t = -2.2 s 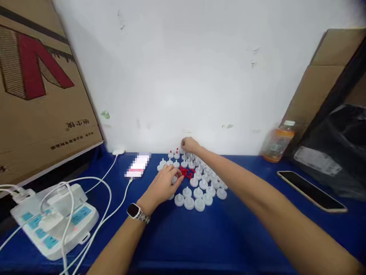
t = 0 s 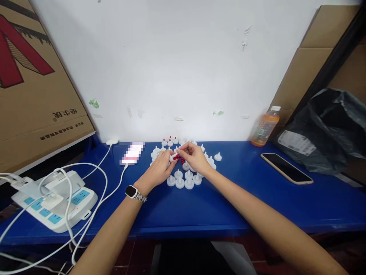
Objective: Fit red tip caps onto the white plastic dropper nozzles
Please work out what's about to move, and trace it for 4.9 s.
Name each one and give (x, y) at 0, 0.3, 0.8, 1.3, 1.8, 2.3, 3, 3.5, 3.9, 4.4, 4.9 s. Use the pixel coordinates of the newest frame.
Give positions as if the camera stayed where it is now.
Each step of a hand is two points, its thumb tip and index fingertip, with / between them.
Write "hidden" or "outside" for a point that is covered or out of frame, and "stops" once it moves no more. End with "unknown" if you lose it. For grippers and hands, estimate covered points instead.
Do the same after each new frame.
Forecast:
white dropper nozzle: (173, 157) (174, 157) (172, 155) (171, 155) (176, 142) stops
small red tip cap: (178, 153) (178, 154) (177, 153) (176, 154) (175, 145) (175, 140) stops
white dropper nozzle: hidden hidden hidden hidden hidden (163, 162) (170, 155) (171, 156) (171, 155) (175, 155) (178, 154)
left hand: (176, 161)/(176, 157) (177, 160)/(177, 158) (176, 157)/(176, 153) (178, 159)/(176, 150) (175, 160)/(172, 151) (174, 160)/(173, 154) (174, 158)/(174, 153) (175, 159)/(175, 156) (175, 159)/(175, 156) (178, 159)/(180, 153) (180, 160)/(182, 148)
right hand: (177, 151)/(179, 152) (176, 152)/(183, 154) (178, 149)/(180, 155) (175, 152)/(180, 152) (177, 138)/(176, 138) (181, 139)/(181, 138) (176, 148)/(176, 154) (182, 154)/(181, 156) (183, 156)/(184, 158) (180, 151)/(181, 153) (180, 149)/(181, 153)

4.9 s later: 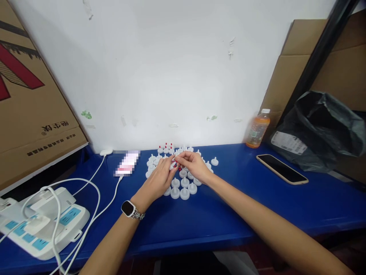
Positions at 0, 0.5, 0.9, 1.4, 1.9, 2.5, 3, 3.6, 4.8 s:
white dropper nozzle: (173, 163) (173, 151) (176, 146) stops
small red tip cap: (174, 159) (178, 146) hidden hidden hidden (176, 144) stops
white dropper nozzle: hidden hidden hidden (158, 173) (159, 172) (160, 171) (165, 165) (169, 165) (172, 164)
left hand: (176, 169)/(177, 156) (175, 167)/(169, 148) (172, 167)/(173, 162) (172, 168)/(174, 165) (172, 168)/(174, 167) (171, 166)/(172, 163) (171, 166)/(172, 163) (172, 168)/(173, 164) (176, 167)/(177, 165)
right hand: (175, 158)/(177, 161) (178, 146)/(179, 148) (178, 141)/(176, 142) (178, 140)/(176, 141) (178, 143)/(176, 143) (179, 148)/(179, 148) (181, 169)/(181, 169) (179, 171)/(180, 169) (173, 159)/(179, 160)

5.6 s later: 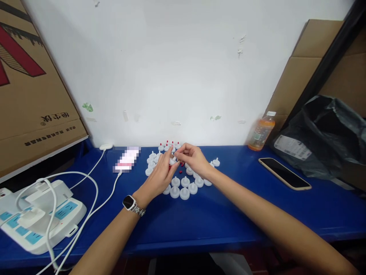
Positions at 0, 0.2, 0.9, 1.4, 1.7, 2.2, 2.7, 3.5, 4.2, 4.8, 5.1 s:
white dropper nozzle: (173, 160) (182, 145) (184, 145) (178, 149) stops
small red tip cap: (176, 157) (185, 142) (181, 143) (178, 145) stops
white dropper nozzle: hidden hidden (163, 168) (167, 168) (165, 168) (171, 164) (172, 163) (174, 162) (183, 144) stops
small red tip cap: hidden hidden hidden hidden hidden (180, 165) (182, 157) (175, 156) (179, 147) (181, 142) (181, 142)
left hand: (177, 164)/(174, 147) (174, 163)/(173, 153) (174, 165)/(175, 164) (176, 166)/(177, 167) (175, 164)/(175, 158) (175, 165)/(175, 163) (173, 163)/(174, 165) (177, 164)/(178, 158) (176, 167)/(177, 167) (178, 168)/(178, 170) (176, 166)/(177, 158)
right hand: (176, 154)/(179, 155) (186, 143)/(187, 142) (184, 140)/(183, 140) (184, 145)/(185, 145) (181, 148)/(181, 148) (181, 171)/(182, 170) (180, 157)/(182, 159) (177, 156)/(180, 160) (185, 142)/(183, 141) (188, 148)/(188, 148) (185, 146)/(185, 146)

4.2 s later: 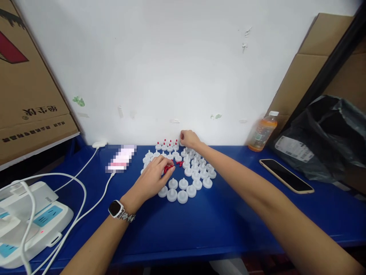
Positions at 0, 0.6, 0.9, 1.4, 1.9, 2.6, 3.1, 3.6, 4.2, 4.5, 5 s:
white dropper nozzle: hidden hidden (170, 159) (170, 164) (170, 165) (172, 165) (175, 159) (174, 161) (178, 153) (183, 145) (182, 148)
small red tip cap: hidden hidden hidden (180, 162) (178, 159) (176, 160) (179, 155) (180, 152) (181, 148) (183, 141) (182, 144)
left hand: (174, 168)/(175, 168) (175, 169)/(176, 171) (174, 167)/(175, 158) (174, 168)/(174, 163) (175, 170)/(175, 164) (176, 169)/(176, 164) (177, 168)/(178, 154) (177, 169)/(178, 152) (177, 168)/(171, 147) (176, 168)/(178, 162) (175, 169)/(177, 171)
right hand: (184, 141)/(182, 140) (187, 147)/(186, 147) (184, 145)/(184, 146) (180, 165)/(180, 164) (178, 157)/(180, 161) (175, 157)/(180, 160) (178, 153)/(183, 158) (177, 156)/(184, 161) (181, 148)/(185, 149) (185, 142)/(183, 142) (182, 150)/(183, 150)

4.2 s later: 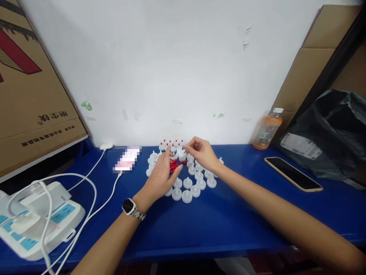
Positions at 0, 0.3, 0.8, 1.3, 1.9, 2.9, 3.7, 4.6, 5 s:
white dropper nozzle: (181, 152) (186, 145) stops
small red tip cap: (184, 147) (186, 140) (185, 144) stops
white dropper nozzle: hidden hidden hidden (174, 162) (174, 164) (176, 162) (188, 149) (176, 151) (179, 152)
small red tip cap: hidden hidden hidden hidden (184, 161) (178, 158) (188, 144) (177, 146) (180, 148)
white dropper nozzle: hidden hidden hidden hidden hidden hidden hidden (165, 168) (171, 161)
left hand: (181, 166)/(175, 147) (180, 167)/(181, 161) (179, 168)/(181, 169) (179, 166)/(179, 156) (179, 167)/(178, 163) (179, 167)/(179, 155) (177, 167)/(176, 169) (174, 164)/(174, 160) (174, 165)/(174, 162)
right hand: (184, 147)/(188, 149) (188, 141)/(186, 142) (185, 149)/(186, 149) (179, 158)/(177, 160) (185, 162)/(186, 164) (176, 158)/(183, 162) (189, 145)/(189, 145) (177, 148)/(177, 150) (182, 158)/(181, 160)

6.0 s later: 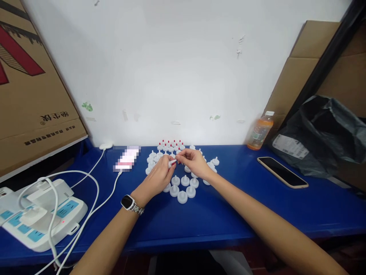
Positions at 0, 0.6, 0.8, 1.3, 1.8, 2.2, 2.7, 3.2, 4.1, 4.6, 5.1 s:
white dropper nozzle: (172, 163) (172, 162) (172, 149) (173, 151) (173, 152) (174, 152) (176, 152) (176, 152) hidden hidden hidden
small red tip cap: (176, 159) (175, 157) (175, 144) (172, 146) (172, 148) (174, 148) (174, 148) (174, 148) hidden hidden hidden
white dropper nozzle: hidden hidden hidden hidden (161, 168) (169, 161) (171, 164) (171, 163) (172, 160) (169, 148) (168, 151)
small red tip cap: hidden hidden hidden hidden hidden hidden (179, 158) (176, 158) (173, 156) (168, 143) (166, 146)
left hand: (175, 165)/(174, 163) (177, 166)/(175, 159) (172, 163)/(167, 148) (171, 167)/(167, 171) (168, 165)/(167, 167) (172, 165)/(171, 159) (174, 168)/(174, 161) (174, 165)/(175, 163) (176, 166)/(174, 147) (171, 166)/(171, 161) (171, 166)/(171, 164)
right hand: (175, 157)/(177, 159) (172, 157)/(177, 160) (175, 145)/(176, 147) (172, 148)/(172, 148) (171, 151)/(171, 152) (174, 153)/(175, 156) (183, 160)/(183, 162) (177, 155)/(178, 158) (171, 156)/(178, 158) (169, 144)/(168, 145) (166, 148)/(166, 149)

